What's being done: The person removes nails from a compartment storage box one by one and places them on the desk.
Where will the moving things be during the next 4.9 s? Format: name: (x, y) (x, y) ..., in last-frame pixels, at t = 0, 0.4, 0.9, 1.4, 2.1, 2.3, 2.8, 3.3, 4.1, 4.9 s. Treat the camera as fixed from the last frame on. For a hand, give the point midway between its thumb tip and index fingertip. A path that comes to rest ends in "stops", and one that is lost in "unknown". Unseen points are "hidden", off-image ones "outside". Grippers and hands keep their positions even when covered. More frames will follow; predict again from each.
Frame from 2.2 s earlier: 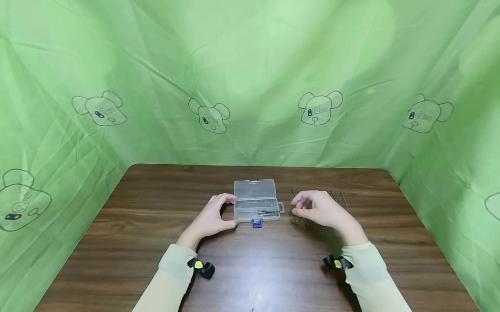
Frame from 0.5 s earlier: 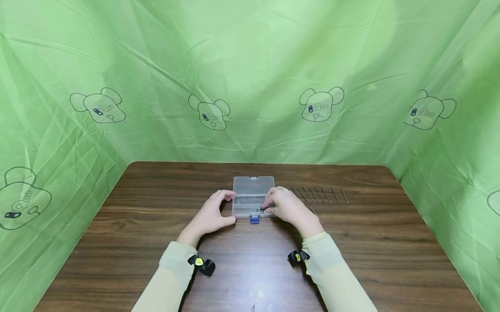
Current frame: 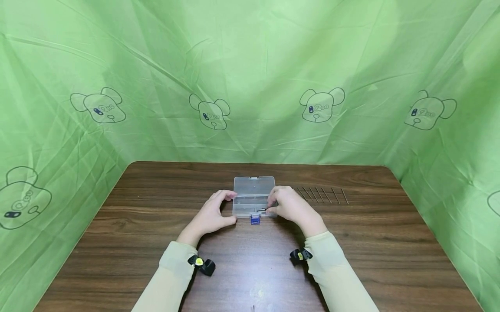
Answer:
thin metal nail: hidden hidden hidden (266, 210) (271, 198) (276, 193) (297, 191) (319, 197) (322, 211) (322, 214)
right hand: (267, 212) (265, 212) (264, 213) (265, 213) (272, 201) (276, 196) (298, 193) (321, 200) (326, 213) (324, 217)

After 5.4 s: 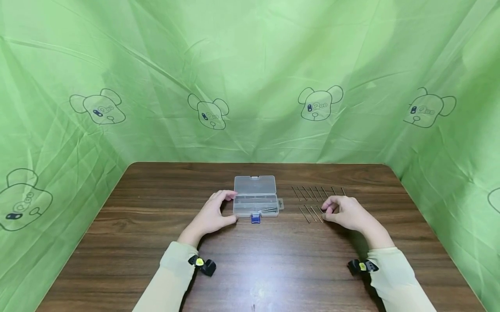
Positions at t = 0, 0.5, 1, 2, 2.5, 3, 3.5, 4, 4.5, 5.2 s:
thin metal nail: hidden hidden hidden hidden hidden hidden (266, 209) (264, 199) (268, 195) (287, 191)
right hand: (323, 214) (314, 203) (278, 201) (263, 211) (264, 212) (265, 212) (265, 210) (263, 201) (267, 196) (286, 193)

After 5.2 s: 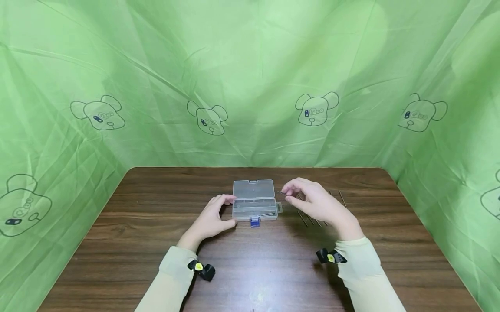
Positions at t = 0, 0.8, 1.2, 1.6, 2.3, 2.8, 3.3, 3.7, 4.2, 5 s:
thin metal nail: (285, 195) (327, 201) (327, 209) (328, 212) (328, 216) stops
right hand: (284, 197) (329, 205) (330, 212) (328, 215) (327, 218) (328, 215) (306, 209) (273, 209) (265, 213) (266, 218)

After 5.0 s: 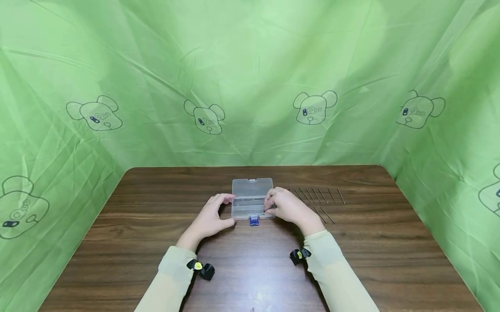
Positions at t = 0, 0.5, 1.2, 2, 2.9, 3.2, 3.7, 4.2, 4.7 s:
thin metal nail: hidden hidden hidden (265, 212) (264, 201) (271, 194) (300, 193) (329, 200) (333, 211)
right hand: (264, 215) (265, 215) (266, 214) (266, 216) (265, 204) (270, 196) (302, 195) (331, 204) (336, 214)

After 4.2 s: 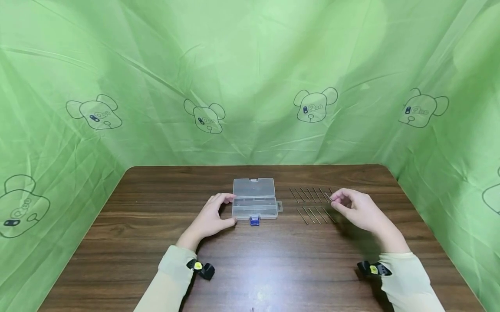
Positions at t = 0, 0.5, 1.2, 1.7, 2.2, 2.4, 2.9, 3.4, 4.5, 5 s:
thin metal nail: (330, 199) (334, 211) (335, 215) stops
right hand: (332, 204) (337, 214) (338, 218) (336, 212) (307, 203) (293, 201) (270, 205) (263, 214) stops

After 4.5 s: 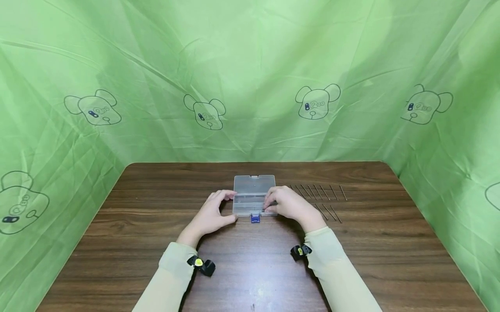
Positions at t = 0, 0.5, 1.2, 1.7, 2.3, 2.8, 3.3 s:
thin metal nail: hidden hidden (264, 211) (264, 205) (286, 192) (329, 198) hidden
right hand: (264, 212) (263, 212) (264, 212) (264, 210) (289, 196) (332, 200) unknown

